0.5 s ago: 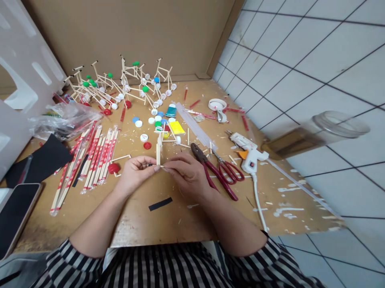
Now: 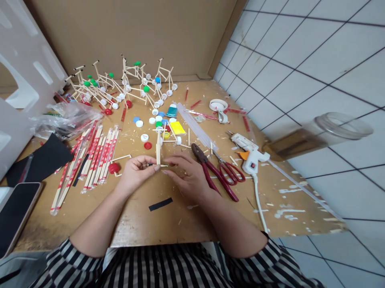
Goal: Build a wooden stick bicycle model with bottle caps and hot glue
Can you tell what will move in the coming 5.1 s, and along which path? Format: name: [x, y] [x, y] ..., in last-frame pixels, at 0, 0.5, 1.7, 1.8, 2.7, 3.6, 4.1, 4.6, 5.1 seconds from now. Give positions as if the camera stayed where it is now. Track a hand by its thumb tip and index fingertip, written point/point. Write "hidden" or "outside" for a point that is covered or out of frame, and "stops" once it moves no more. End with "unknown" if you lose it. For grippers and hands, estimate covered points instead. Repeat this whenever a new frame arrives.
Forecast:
wooden stick bicycle frame: [159, 152] [161, 153] [172, 149] [172, 148] [172, 150] [174, 156] [166, 160] [168, 158] [171, 145]
left hand: [165, 168]/[157, 164] [165, 169]/[159, 167] [163, 169]/[160, 154] [163, 169]/[160, 152] [147, 149]/[139, 167] [154, 156]/[152, 151] [156, 159]/[154, 157] [153, 154]/[154, 157] [124, 138]/[121, 149]
right hand: [164, 168]/[161, 163] [162, 168]/[162, 157] [165, 166]/[169, 168] [165, 166]/[169, 169] [183, 150]/[181, 156] [184, 162]/[181, 166] [182, 155]/[179, 160] [180, 157]/[176, 155] [174, 153]/[181, 158]

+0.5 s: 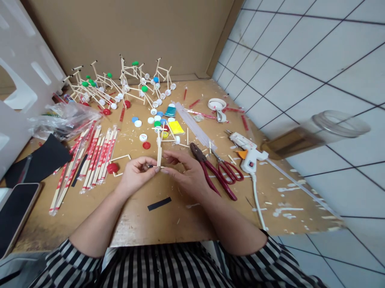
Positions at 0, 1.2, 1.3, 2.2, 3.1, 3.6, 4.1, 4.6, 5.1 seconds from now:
wooden stick bicycle frame: [159, 153] [170, 148] [170, 148] [170, 149] [172, 156] [164, 159] [166, 157] [169, 144] [169, 143]
left hand: [163, 169]/[158, 167] [161, 168]/[159, 153] [161, 169]/[158, 151] [145, 149]/[137, 167] [152, 155]/[150, 151] [154, 159]/[152, 156] [152, 154]/[152, 156] [122, 138]/[119, 149] [119, 148]/[121, 144]
right hand: [161, 168]/[161, 157] [163, 165]/[168, 168] [163, 166]/[167, 168] [180, 149]/[179, 155] [181, 161]/[179, 166] [180, 154]/[177, 159] [179, 156]/[174, 154] [172, 153]/[179, 157] [176, 150]/[179, 155]

